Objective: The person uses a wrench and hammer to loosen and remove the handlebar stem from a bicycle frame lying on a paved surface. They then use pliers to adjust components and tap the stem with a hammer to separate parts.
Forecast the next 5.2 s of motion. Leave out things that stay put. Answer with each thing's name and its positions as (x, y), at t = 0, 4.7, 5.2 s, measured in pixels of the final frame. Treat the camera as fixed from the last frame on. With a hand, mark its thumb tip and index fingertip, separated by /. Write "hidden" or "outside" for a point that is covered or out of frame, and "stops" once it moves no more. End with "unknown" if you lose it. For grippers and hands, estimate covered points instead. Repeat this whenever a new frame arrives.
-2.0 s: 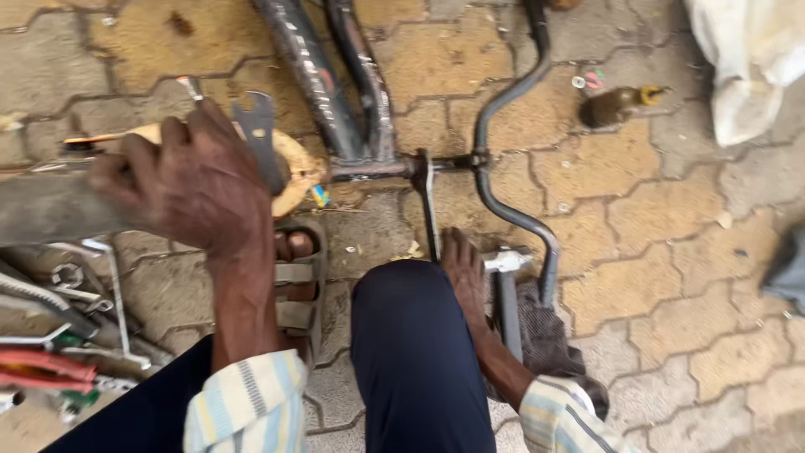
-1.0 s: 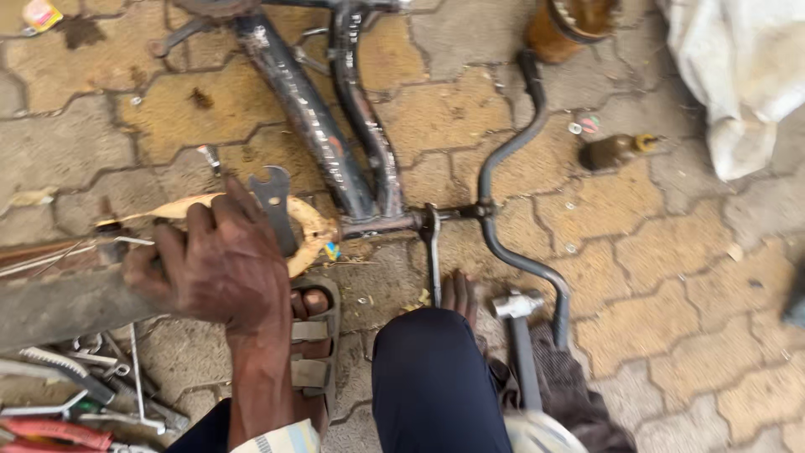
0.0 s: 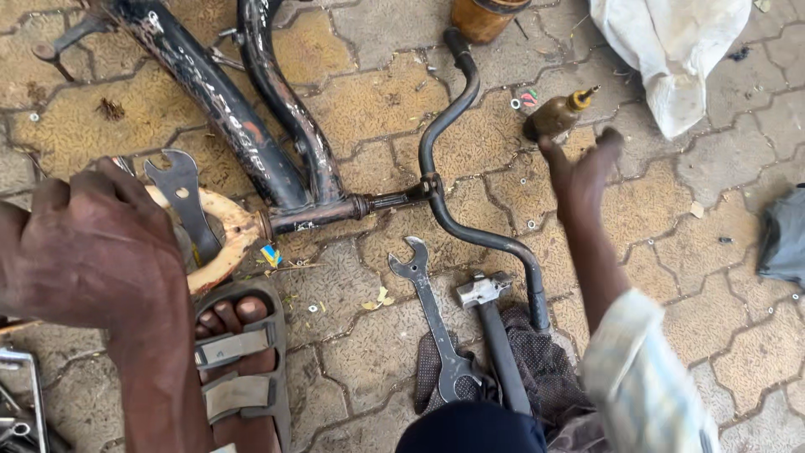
large dark double open-ended wrench: (434, 321) (465, 220) (458, 214)
right hand: (543, 133)/(612, 109) (472, 223)/(458, 206) (465, 217)/(448, 197)

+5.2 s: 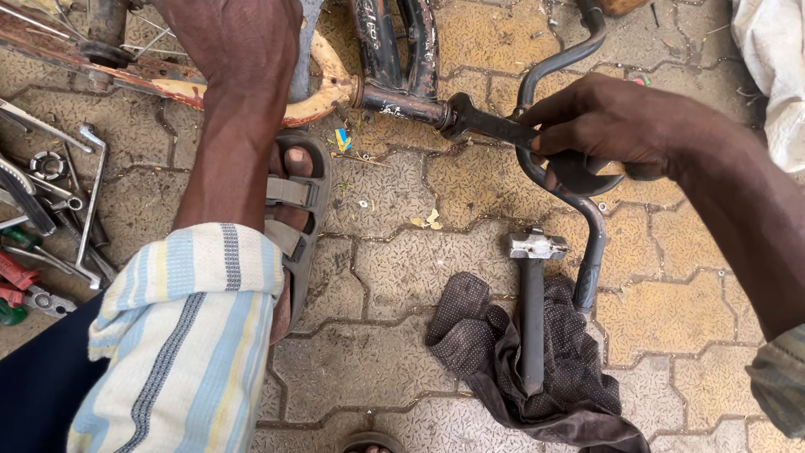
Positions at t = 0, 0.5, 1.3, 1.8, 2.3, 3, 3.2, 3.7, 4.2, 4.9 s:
large dark double open-ended wrench: (531, 138) (515, 136) (513, 138) (501, 165) (497, 172) (494, 175) (494, 178) (501, 171) (508, 183) (501, 180)
right hand: (538, 141)/(522, 127) (511, 142)/(515, 164) (511, 128)/(492, 147) (497, 162)/(493, 170) (492, 170)/(487, 182) (486, 169)/(478, 189) (478, 183)/(475, 202) (497, 191)/(493, 199) (503, 200)/(500, 207) (484, 201)/(491, 224)

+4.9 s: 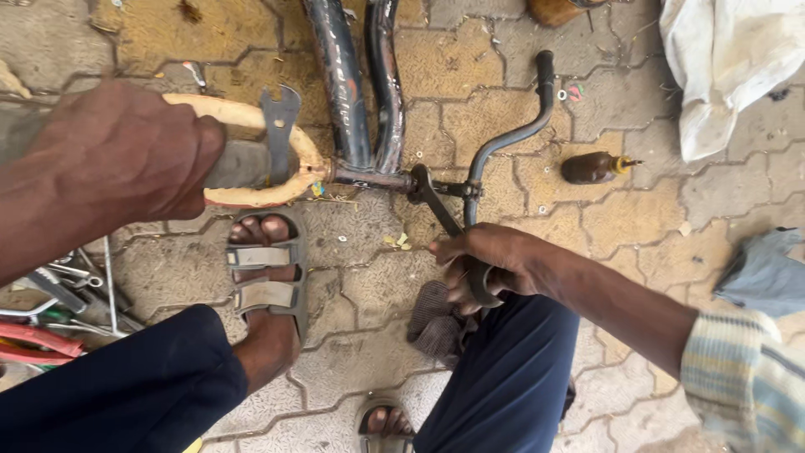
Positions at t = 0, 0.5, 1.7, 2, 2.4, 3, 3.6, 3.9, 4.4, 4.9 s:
large dark double open-ended wrench: (453, 230) (449, 242) (427, 258) (408, 252) (404, 252) (465, 234) (457, 226) (453, 226) (445, 238) (415, 254)
left hand: (203, 163)/(163, 145) (188, 211)/(157, 179) (180, 217)/(153, 180) (182, 217)/(165, 187) (180, 199)/(155, 162) (196, 190)/(152, 161) (194, 189)/(148, 162) (198, 205)/(148, 165) (191, 207)/(143, 173) (197, 208)/(179, 171)
right hand: (441, 250)/(448, 268) (443, 256)/(456, 276) (406, 292)/(442, 263) (367, 276)/(420, 251) (390, 273)/(410, 260) (461, 245)/(457, 248) (456, 230)/(450, 232) (447, 240)/(444, 241) (432, 250)/(434, 254) (400, 278)/(413, 273)

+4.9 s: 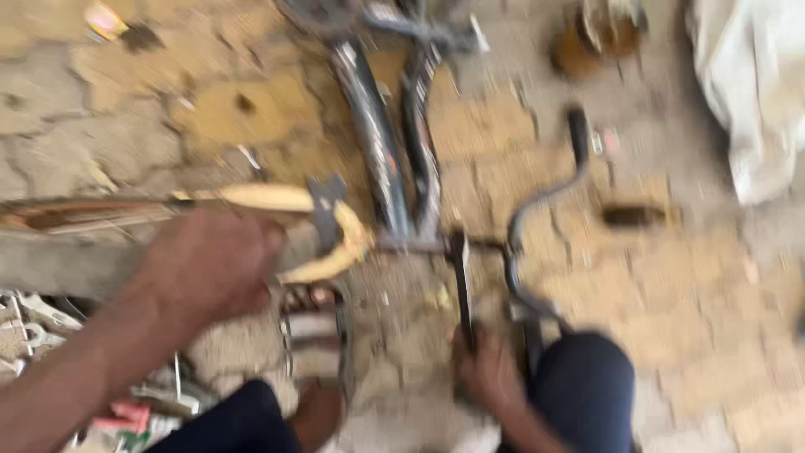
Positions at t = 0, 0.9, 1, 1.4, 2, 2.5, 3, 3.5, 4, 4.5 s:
large dark double open-ended wrench: (464, 308) (450, 302) (452, 302) (492, 328) (505, 289) (503, 288) (503, 287) (493, 297) (459, 309) (445, 304)
left hand: (265, 292)/(250, 260) (254, 288)/(229, 260) (260, 285)/(233, 256) (263, 283)/(215, 259) (270, 285)/(231, 252) (266, 283)/(223, 258) (261, 280)/(222, 259) (264, 289)/(229, 259) (256, 280)/(255, 253) (253, 290)/(235, 255)
right hand: (450, 334)/(463, 328) (433, 319)/(455, 297) (436, 329)/(455, 310) (499, 347)/(496, 340) (505, 295)/(500, 302) (499, 294)/(498, 300) (500, 297)/(499, 301) (482, 309)/(484, 322) (432, 325)/(455, 313) (412, 322)/(457, 297)

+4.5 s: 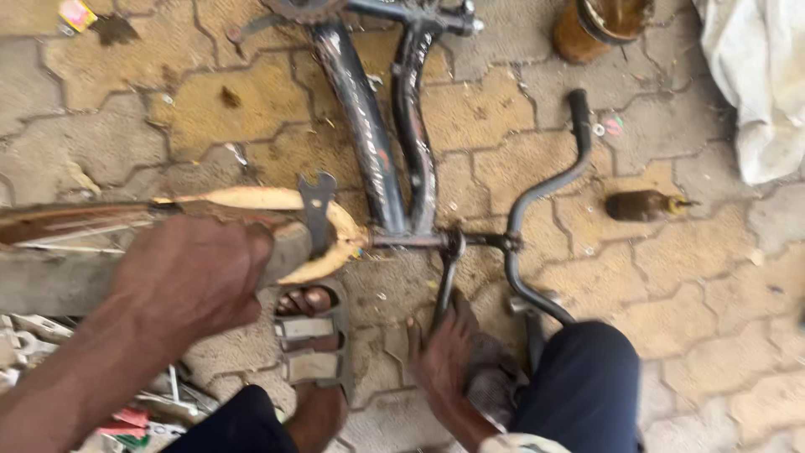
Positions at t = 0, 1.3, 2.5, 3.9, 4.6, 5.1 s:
small black bicycle with cream fork: (405, 239) (404, 245) (403, 244) (344, 124) (385, 249) (395, 267)
large dark double open-ended wrench: (444, 299) (520, 290) (471, 286) hidden (484, 315) (449, 350)
left hand: (244, 297)/(224, 262) (265, 282)/(225, 251) (267, 291)/(223, 259) (323, 207)/(322, 182) (323, 213)/(316, 183) (276, 250)/(267, 221)
right hand: (411, 319)/(456, 292) (516, 286)/(514, 295) (467, 322)/(472, 294) (291, 176)/(316, 165) (444, 305)/(461, 293) (461, 329)/(477, 312)

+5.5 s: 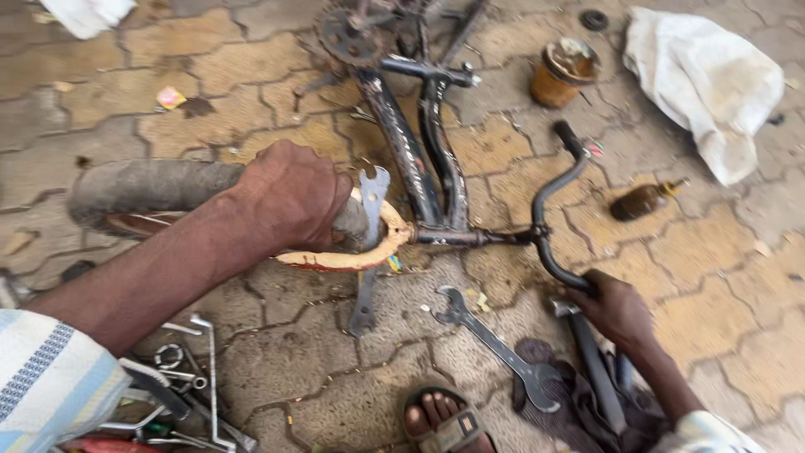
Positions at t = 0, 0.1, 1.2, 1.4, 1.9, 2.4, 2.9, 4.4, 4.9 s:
small black bicycle with cream fork: (444, 235) (439, 234) (332, 137) (324, 133) (315, 139) (321, 143) (335, 139) (333, 129) (336, 132)
large dark double open-ended wrench: (499, 349) (499, 349) (499, 349) (499, 349) (499, 349) (499, 349) hidden (474, 333) (425, 179)
flat silver multi-hole spanner: (369, 249) (369, 249) (369, 249) (369, 249) (369, 249) (316, 247) (374, 267) (313, 275) (313, 275)
left hand: (323, 230)/(310, 200) (305, 224)/(292, 194) (138, 333)/(120, 278) (185, 355)/(162, 299) (235, 207)/(208, 165) (292, 189)/(251, 184) (261, 169)/(261, 157) (254, 161)/(255, 170) (256, 164)/(262, 175)
right hand: (563, 289)/(581, 283) (564, 289)/(580, 284) (494, 146)/(500, 125) (485, 136)/(488, 117) (463, 145)/(474, 118) (322, 281)/(336, 253) (364, 279)/(369, 273) (483, 344)/(487, 333) (434, 181)/(437, 177)

